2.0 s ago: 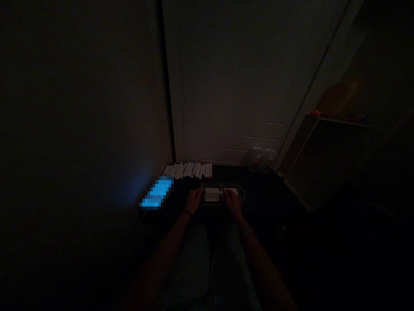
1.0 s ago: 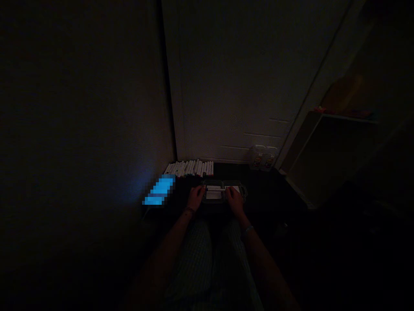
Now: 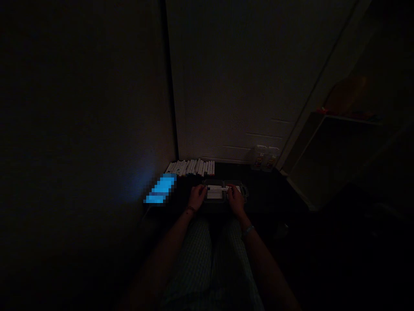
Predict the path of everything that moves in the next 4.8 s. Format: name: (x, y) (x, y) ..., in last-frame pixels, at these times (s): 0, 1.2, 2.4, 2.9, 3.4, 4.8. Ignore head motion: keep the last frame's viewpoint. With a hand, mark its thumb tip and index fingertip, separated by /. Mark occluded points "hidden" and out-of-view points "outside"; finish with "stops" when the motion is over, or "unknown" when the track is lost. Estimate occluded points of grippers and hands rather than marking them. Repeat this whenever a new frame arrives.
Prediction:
right hand: (231, 189)/(228, 186) (232, 190)/(229, 187) (231, 190)/(228, 187) (231, 190)/(229, 187) (230, 190)/(228, 187) (221, 193)/(220, 192)

